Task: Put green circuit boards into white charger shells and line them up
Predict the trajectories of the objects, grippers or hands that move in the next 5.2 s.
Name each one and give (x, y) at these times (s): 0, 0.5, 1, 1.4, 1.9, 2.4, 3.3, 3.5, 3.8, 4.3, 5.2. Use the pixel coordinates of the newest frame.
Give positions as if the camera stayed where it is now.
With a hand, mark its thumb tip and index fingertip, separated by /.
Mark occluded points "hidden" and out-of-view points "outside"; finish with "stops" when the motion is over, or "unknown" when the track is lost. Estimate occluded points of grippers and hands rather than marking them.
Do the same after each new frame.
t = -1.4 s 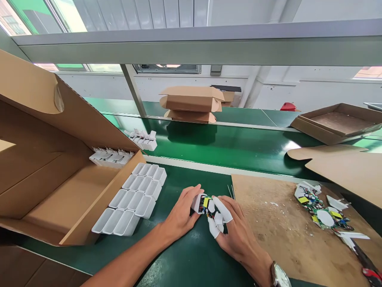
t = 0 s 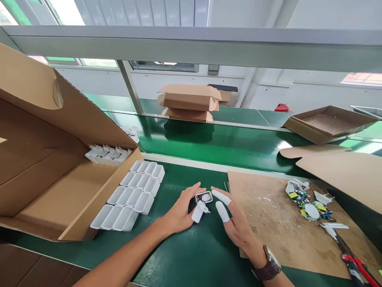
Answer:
white charger shell: (203, 199) (196, 197) (198, 197) (199, 199) (197, 198) (196, 198) (203, 202) (203, 203) (198, 205) (206, 194) (192, 190)
green circuit board with plug cap: (204, 197) (198, 193) (197, 194) (198, 195) hidden hidden hidden hidden hidden hidden hidden
left hand: (200, 207)/(200, 182) (191, 191)/(193, 180) (196, 197)/(191, 177) (196, 197)/(194, 186) (194, 198)/(192, 197) (193, 196)/(191, 197) (198, 208)/(197, 187) (197, 209)/(198, 188) (200, 208)/(201, 190) (202, 211)/(201, 187) (192, 197)/(193, 184)
right hand: (216, 205)/(210, 191) (203, 203)/(194, 193) (205, 203)/(196, 197) (207, 205)/(199, 196) (206, 204)/(197, 196) (204, 206)/(197, 194) (206, 198)/(198, 195) (205, 199)/(198, 195) (204, 200)/(197, 196) (214, 200)/(206, 196) (226, 194)/(221, 193)

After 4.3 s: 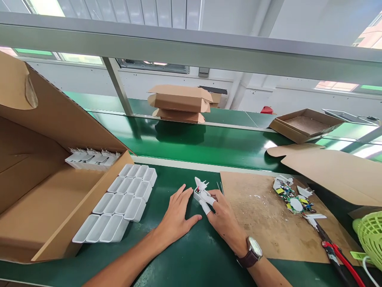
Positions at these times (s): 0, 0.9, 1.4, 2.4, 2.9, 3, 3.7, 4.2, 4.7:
white charger shell: (200, 195) (185, 193) (191, 201) (194, 204) (195, 204) (195, 204) (195, 202) (196, 203) (196, 205)
metal tweezers: (220, 188) (220, 188) (212, 199) (223, 201) (222, 205) (222, 210) (227, 212) (226, 210) (223, 219)
left hand: (196, 213)/(195, 189) (186, 200)/(187, 186) (190, 206)/(195, 189) (194, 206)/(198, 193) (195, 207)/(199, 195) (196, 207)/(199, 194) (197, 206)/(198, 192) (197, 206)/(200, 193) (197, 208)/(201, 195)
right hand: (208, 201)/(200, 198) (220, 195)/(214, 194) (218, 199)/(207, 193) (205, 200)/(199, 204) (204, 203)/(200, 203) (204, 206)/(200, 205) (208, 206)/(200, 203) (207, 203)/(200, 202) (205, 212)/(198, 209)

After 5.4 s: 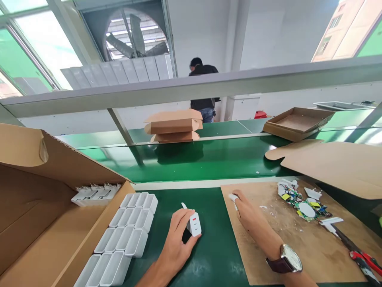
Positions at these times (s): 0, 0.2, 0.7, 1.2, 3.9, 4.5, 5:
white charger shell: (194, 225) (194, 223) (194, 222) (196, 225) (217, 194) stops
white charger shell: (136, 243) (136, 243) (136, 243) (136, 243) (136, 243) (139, 245) (192, 216)
green circuit board with plug cap: (306, 210) (306, 210) (306, 210) (306, 210) (212, 234) (208, 226) (206, 227)
left hand: (194, 229)/(195, 212) (193, 229)/(194, 211) (193, 229)/(193, 211) (197, 232)/(194, 214) (124, 262)/(124, 251) (139, 251)/(141, 254) (193, 227)/(193, 225)
right hand: (240, 204)/(227, 202) (242, 205)/(230, 204) (231, 203)/(224, 203) (210, 221)/(207, 230) (210, 227)/(202, 221) (215, 236)/(204, 215) (219, 232)/(207, 223)

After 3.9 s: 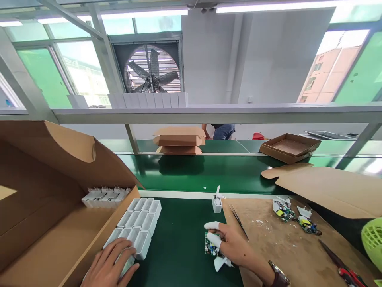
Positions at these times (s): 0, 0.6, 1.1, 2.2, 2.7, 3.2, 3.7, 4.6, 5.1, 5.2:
white charger shell: (141, 244) (145, 245) (194, 224) (195, 231) (195, 231) (196, 230) (202, 230) (196, 229) (198, 228) (199, 228)
green circuit board with plug cap: (212, 244) (208, 237) (207, 237) (203, 232) (203, 233) (203, 232) (203, 234) (199, 231) stops
left hand: (134, 257)/(133, 248) (148, 248)/(149, 252) (195, 233)/(196, 231) (193, 236)/(196, 213) (192, 236)/(198, 214) (193, 235)/(199, 214) (199, 243)/(200, 216) (194, 229)/(189, 208) (195, 231)/(194, 214) (195, 231)/(195, 215)
right hand: (212, 233)/(205, 228) (215, 244)/(206, 222) (219, 241)/(209, 230) (217, 241)/(208, 219) (217, 241)/(209, 216) (216, 241)/(209, 215) (209, 244)/(205, 220) (205, 233)/(194, 225) (205, 236)/(198, 224) (205, 235)/(199, 222)

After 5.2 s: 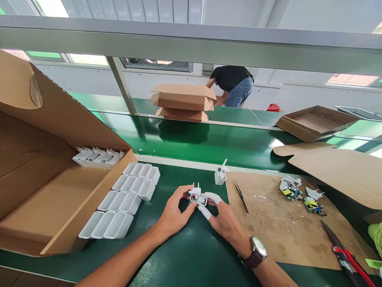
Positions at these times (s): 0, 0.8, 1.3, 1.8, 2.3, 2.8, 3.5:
white charger shell: (198, 200) (200, 198) (203, 204) (200, 203) (195, 193) (213, 175) (212, 177)
white charger shell: (146, 190) (146, 190) (146, 190) (146, 190) (146, 190) (146, 190) (156, 191)
left hand: (194, 201)/(194, 187) (197, 210)/(193, 186) (194, 212)/(199, 192) (197, 212)/(196, 190) (196, 198)/(189, 180) (211, 181)/(206, 166) (159, 197)/(154, 199)
right hand: (203, 206)/(198, 194) (205, 199)/(199, 192) (205, 198)/(194, 196) (205, 199)/(196, 197) (207, 207)/(201, 200) (211, 212)/(200, 205) (210, 208)/(203, 202)

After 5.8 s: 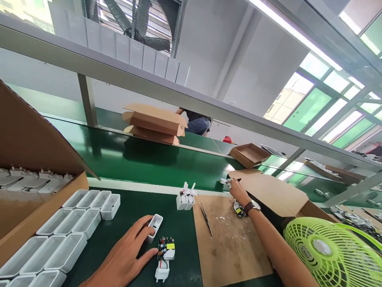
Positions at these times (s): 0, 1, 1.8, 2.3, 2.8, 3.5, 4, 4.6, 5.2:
green circuit board with plug cap: (167, 249) (161, 240) (172, 231) (176, 219) (168, 232) (164, 233) (165, 232) (165, 232) hidden
left hand: (151, 242)/(152, 235) (149, 233)/(150, 232) (137, 233)/(151, 213) (160, 238)/(161, 221) (151, 238)/(158, 211) (152, 240)/(159, 213) (152, 240)/(160, 214) (153, 240)/(160, 213) (157, 234)/(159, 210)

